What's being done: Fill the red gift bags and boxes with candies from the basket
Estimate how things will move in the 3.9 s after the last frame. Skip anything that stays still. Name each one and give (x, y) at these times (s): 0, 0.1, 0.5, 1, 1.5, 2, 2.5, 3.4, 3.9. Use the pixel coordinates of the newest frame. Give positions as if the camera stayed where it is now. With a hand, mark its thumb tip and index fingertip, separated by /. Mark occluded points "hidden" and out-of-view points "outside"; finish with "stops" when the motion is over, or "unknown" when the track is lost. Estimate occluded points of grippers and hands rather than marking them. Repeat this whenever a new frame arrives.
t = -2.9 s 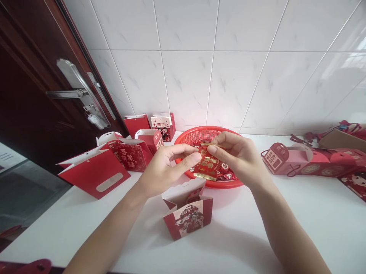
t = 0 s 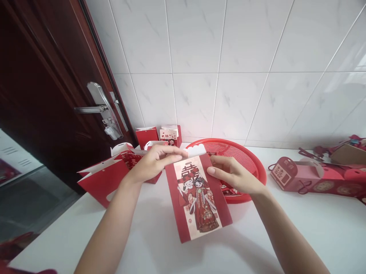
red gift bag with illustrated couple: (198, 195) (198, 190) (198, 170) (202, 170) (207, 177) (207, 176) (206, 176) (206, 181) (218, 168)
left hand: (185, 156)/(189, 157) (180, 144)/(187, 143) (195, 151)/(194, 141) (195, 151)/(194, 143) (198, 155)/(196, 142) (196, 155)/(193, 149) (195, 152)/(194, 143) (197, 151)/(197, 154) (194, 152)/(192, 144)

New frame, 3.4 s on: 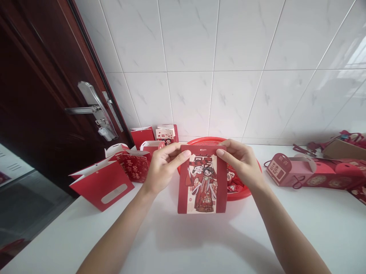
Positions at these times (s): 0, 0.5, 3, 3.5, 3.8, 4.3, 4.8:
red gift bag with illustrated couple: (202, 180) (213, 166) hidden hidden hidden hidden outside
plain red gift bag with oval window: (104, 185) (104, 185) (104, 185) (110, 185) (112, 186) (163, 214) (188, 218)
left hand: (193, 151)/(194, 153) (191, 151)/(188, 144) (183, 152)/(188, 153) unknown
right hand: (216, 149)/(217, 156) (229, 143)/(229, 151) unknown

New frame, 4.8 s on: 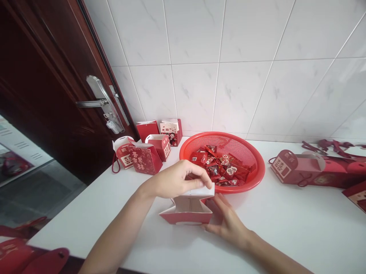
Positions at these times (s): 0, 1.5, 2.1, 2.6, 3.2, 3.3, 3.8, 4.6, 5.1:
plain red gift bag with oval window: (188, 207) (186, 200) stops
left hand: (205, 182)/(211, 192) (211, 175)/(217, 161) (209, 167)/(204, 167) (208, 170)/(217, 164) (214, 168)/(205, 170) (214, 168)/(205, 171) (211, 168)/(215, 159) (216, 160)/(217, 157) (211, 173)/(216, 173)
right hand: (200, 225)/(200, 195) (245, 175)/(239, 178) (238, 166)/(237, 173) (224, 176)/(223, 170) (224, 176)/(219, 168) (224, 175)/(219, 170) (222, 167)/(219, 162) (230, 155)/(227, 154) (228, 165)/(219, 156)

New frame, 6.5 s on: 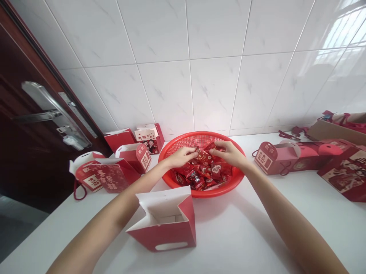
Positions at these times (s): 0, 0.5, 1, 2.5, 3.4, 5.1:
red candy with white label: hidden hidden hidden (200, 149) (203, 163) hidden
right hand: (208, 150)/(219, 154) (206, 151)/(217, 154) (208, 147)/(221, 152) (209, 145)/(215, 150) (207, 147)/(217, 152) (213, 139)/(216, 145)

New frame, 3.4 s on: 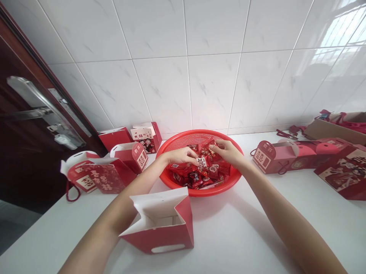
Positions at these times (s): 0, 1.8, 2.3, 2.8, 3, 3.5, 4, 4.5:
bunch of red patterned snack packets: (209, 150) (210, 146) (211, 145) stops
small orange-red wrapped candy: hidden hidden hidden hidden (199, 171) (187, 149) (129, 184) (158, 202)
left hand: (201, 167)/(193, 167) (196, 175)/(195, 174) (195, 159)/(198, 159) (202, 184)/(202, 179) (197, 177)/(200, 178) (194, 151)/(191, 153) (134, 188)/(143, 172) (152, 203)/(165, 200)
right hand: (205, 146)/(216, 151) (211, 138)/(215, 144) (213, 137)/(215, 142) (215, 135)/(216, 140) (215, 136)/(216, 140) (215, 136)/(216, 141) (214, 139)/(217, 142) (213, 140)/(216, 142)

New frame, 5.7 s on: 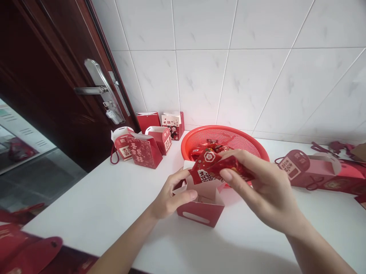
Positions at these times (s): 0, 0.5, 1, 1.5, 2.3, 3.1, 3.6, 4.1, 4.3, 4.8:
bunch of red patterned snack packets: (217, 166) (211, 175) (215, 170) (203, 177) (211, 184) (216, 166) (204, 176) (206, 188) (200, 199) hidden
left hand: (198, 191)/(206, 171) (199, 192)/(206, 175) (198, 187)/(207, 172) (197, 188)/(206, 175) (189, 187)/(206, 169) (189, 185)/(207, 168) (194, 200)/(209, 169) (195, 200)/(207, 167) (194, 199)/(206, 167) (193, 182)/(205, 167)
right hand: (225, 170)/(226, 178) (213, 175)/(213, 184) (218, 171)/(232, 185) (207, 173)/(225, 186) (211, 182)/(223, 194) (217, 164)/(220, 174) (209, 176)/(205, 178) (210, 184)/(208, 193) (212, 183)/(204, 191) (214, 171)/(214, 172)

